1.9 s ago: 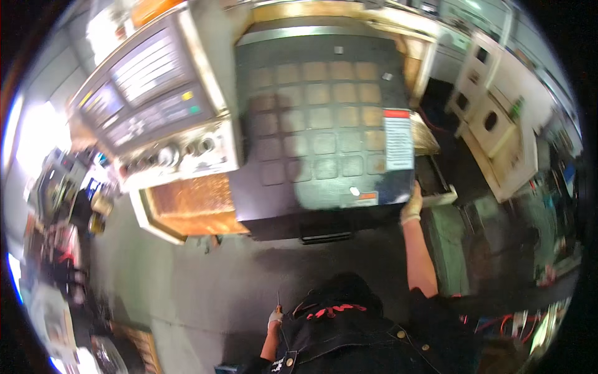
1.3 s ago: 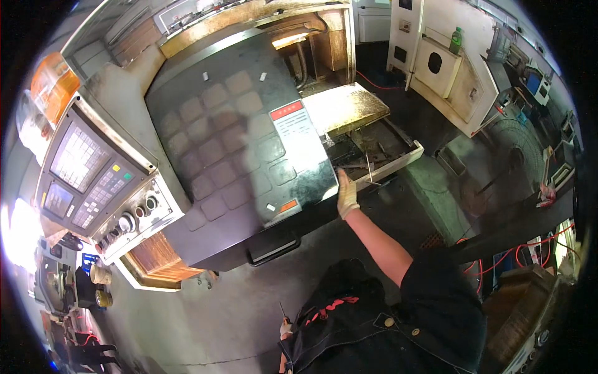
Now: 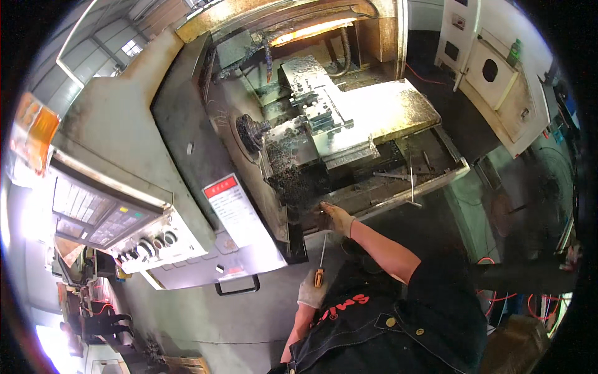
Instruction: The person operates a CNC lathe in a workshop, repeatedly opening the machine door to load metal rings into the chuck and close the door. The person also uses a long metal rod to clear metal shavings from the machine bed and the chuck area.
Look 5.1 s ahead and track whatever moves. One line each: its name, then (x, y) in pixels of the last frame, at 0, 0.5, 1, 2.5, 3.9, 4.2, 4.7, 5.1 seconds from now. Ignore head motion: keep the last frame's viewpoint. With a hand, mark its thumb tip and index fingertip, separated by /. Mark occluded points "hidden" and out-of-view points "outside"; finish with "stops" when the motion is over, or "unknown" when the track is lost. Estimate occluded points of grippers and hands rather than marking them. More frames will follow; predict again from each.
orange-handled screwdriver: (321, 266) (296, 199) (278, 175) (293, 255) (195, 270) (201, 254) (223, 270) (332, 345)
dark sliding lathe door with white warning label: (209, 185) (209, 185) (209, 185) (209, 185) (209, 185) (209, 185) (227, 186) (237, 195)
metal ring: (321, 208) (289, 121) (273, 126) (267, 124) (266, 131) (259, 125) hidden hidden
metal ring: (265, 125) (265, 125) (268, 139) hidden hidden hidden hidden hidden
left hand: (326, 278)/(319, 271) (307, 209)/(295, 208) (287, 185)/(278, 190) (302, 268)/(295, 261) (201, 286)/(190, 271) (201, 269)/(197, 252) (237, 281)/(224, 271) (346, 344)/(338, 346)
right hand: (322, 203)/(316, 207) (279, 134)/(281, 127) (267, 133)/(271, 132) (268, 137)/(268, 126) (270, 140)/(274, 118) (289, 225)/(276, 216) (292, 268)/(288, 248) (331, 260)/(320, 247)

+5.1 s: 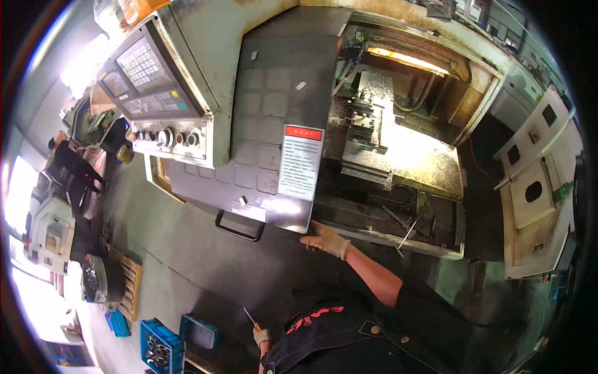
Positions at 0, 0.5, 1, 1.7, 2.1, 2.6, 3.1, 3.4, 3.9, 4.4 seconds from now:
orange-handled screwdriver: (253, 321) (270, 320) (270, 352) hidden hidden hidden (310, 356) (300, 357) (323, 360) (347, 349)
dark sliding lathe door with white warning label: (266, 140) (340, 171) (316, 169) (316, 169) hidden hidden hidden hidden hidden hidden
metal ring: hidden (396, 269) (306, 304) (220, 320) outside (170, 353) hidden hidden hidden hidden
metal ring: hidden hidden hidden hidden hidden hidden (176, 354) (166, 349) outside hidden
left hand: (265, 328)/(258, 325) (279, 332)/(274, 330) (284, 359)/(279, 359) (298, 367)/(303, 367) (302, 366)/(308, 366) (293, 365)/(300, 365) (307, 342)/(310, 347) (291, 351)/(300, 350) (319, 351)/(325, 354) (343, 344)/(348, 343)
right hand: (302, 240)/(301, 227) (396, 263)/(393, 253) (381, 277)/(383, 275) (218, 322)/(218, 323) outside (169, 353)/(169, 352) (178, 355)/(179, 355) (159, 346)/(163, 350) outside outside

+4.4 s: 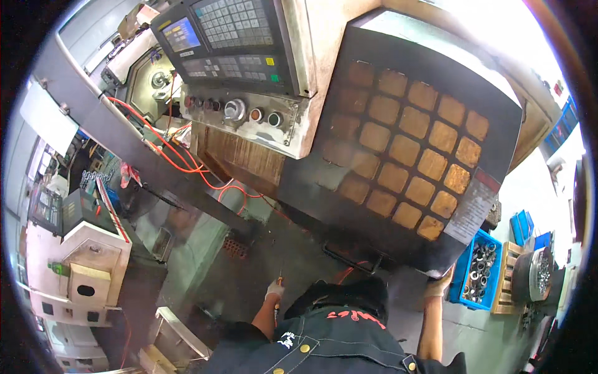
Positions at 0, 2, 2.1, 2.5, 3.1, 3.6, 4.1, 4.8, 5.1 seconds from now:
orange-handled screwdriver: (280, 277) (368, 159) (368, 158) (370, 170) (378, 139) (377, 142) (375, 142) (379, 190) (300, 229)
dark sliding lathe door with amber grid window: (406, 150) (356, 68) stops
left hand: (283, 286)/(279, 282) (369, 177)/(361, 177) (370, 177)/(362, 177) (371, 181)/(364, 179) (380, 152)/(370, 151) (379, 154)/(369, 153) (376, 154)/(367, 153) (381, 205)/(377, 196) (301, 223)/(309, 221)
right hand: (453, 263)/(447, 251) (372, 116)/(376, 117) (373, 117)/(378, 117) (380, 117)/(379, 116) stops

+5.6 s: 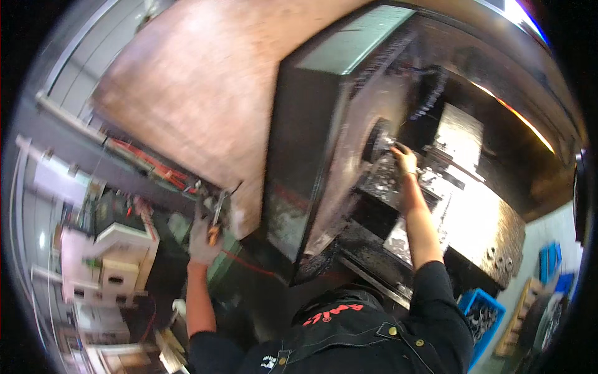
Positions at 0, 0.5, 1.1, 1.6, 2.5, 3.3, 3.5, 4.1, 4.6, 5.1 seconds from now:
orange-handled screwdriver: (216, 222) (207, 222) (230, 219) (232, 247) (342, 373) outside outside (281, 372) (261, 364) (249, 362)
dark sliding lathe door with amber grid window: (301, 154) (301, 154) (275, 211) (275, 234) (392, 272) (392, 272) hidden hidden hidden hidden
metal ring: (392, 144) (392, 146) (377, 166) hidden hidden hidden hidden hidden hidden hidden
metal ring: hidden hidden (309, 274) (312, 284) outside outside outside (273, 369) (257, 359) (251, 350)
left hand: (217, 232)/(208, 213) (209, 236)/(201, 212) (227, 231)/(224, 218) (245, 268)/(243, 250) (327, 370)/(335, 368) outside outside (288, 370)/(290, 371) (265, 364)/(269, 365) (256, 365)/(257, 365)
right hand: (394, 148)/(396, 142) (385, 149)/(389, 143) (308, 283)/(310, 265) (300, 292)/(310, 276) outside outside outside (273, 373)/(274, 373) (257, 361)/(260, 362) (250, 352)/(252, 354)

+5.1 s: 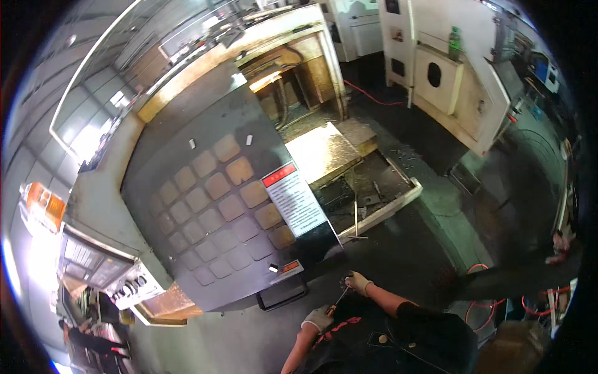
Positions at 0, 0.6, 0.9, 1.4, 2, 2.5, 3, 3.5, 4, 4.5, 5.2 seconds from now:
orange-handled screwdriver: (336, 303) (334, 305) (328, 304) (319, 307) (315, 312) (315, 316) (304, 321) (291, 331) (287, 341) (284, 341) (289, 336)
dark sliding lathe door with white warning label: (220, 206) (220, 206) (220, 206) (220, 206) (226, 219) (228, 215) (210, 225) (198, 240) (199, 234) (196, 239) (194, 237)
metal ring: (347, 282) (364, 271) (367, 267) (361, 251) hidden hidden hidden hidden hidden hidden hidden
left hand: (333, 319)/(330, 309) (325, 320)/(325, 310) (322, 319)/(322, 309) (316, 320)/(316, 312) (316, 327)/(312, 317) (313, 330)/(312, 323) (305, 335)/(302, 327) (294, 344)/(291, 337) (288, 354)/(285, 347) (287, 353)/(284, 347) (291, 346)/(288, 341)
right hand: (344, 280)/(340, 280) (362, 265)/(359, 269) (371, 256)/(366, 260) (368, 242)/(362, 240) (354, 218)/(347, 218) (357, 208)/(349, 203) (327, 222)/(319, 219) (299, 238)/(294, 232) (299, 241)/(297, 232) (288, 252)/(291, 241) (284, 250)/(281, 255)

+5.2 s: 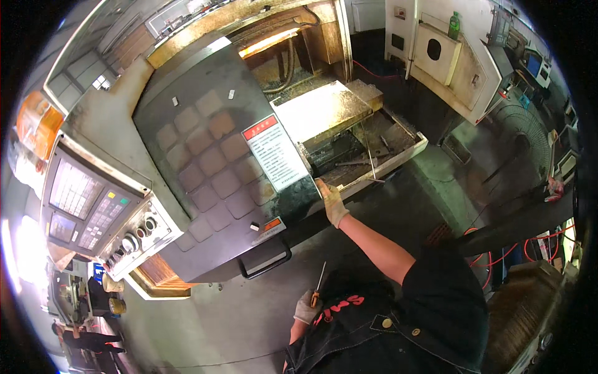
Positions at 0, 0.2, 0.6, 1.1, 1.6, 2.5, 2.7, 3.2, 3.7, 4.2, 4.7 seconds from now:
orange-handled screwdriver: (318, 287) (323, 277) (298, 290) (308, 302) (306, 298) (310, 300) (305, 301) (294, 291) (304, 243) (303, 249) (304, 241)
dark sliding lathe door with white warning label: (220, 168) (212, 160) (205, 162) (201, 170) (200, 171) (204, 164) (192, 171) (180, 178) (170, 178) stops
metal ring: hidden hidden hidden hidden hidden hidden hidden (269, 226) (253, 176) hidden hidden
left hand: (321, 299)/(317, 293) (326, 290)/(321, 284) (307, 302)/(301, 294) (315, 306)/(313, 306) (319, 300)/(314, 300) (320, 309)/(313, 306) (317, 307)/(311, 306) (301, 298)/(296, 296) (311, 253)/(305, 249) (313, 254)/(307, 257) (313, 249)/(307, 248)
right hand: (320, 180)/(314, 189) (317, 182)/(317, 197) (304, 192)/(307, 209) (301, 197)/(306, 213) (301, 196)/(307, 212) (296, 196)/(302, 212) (291, 199)/(287, 216) (272, 221)/(267, 221) (259, 183)/(257, 178) (251, 147)/(251, 146) (253, 158)/(252, 158)

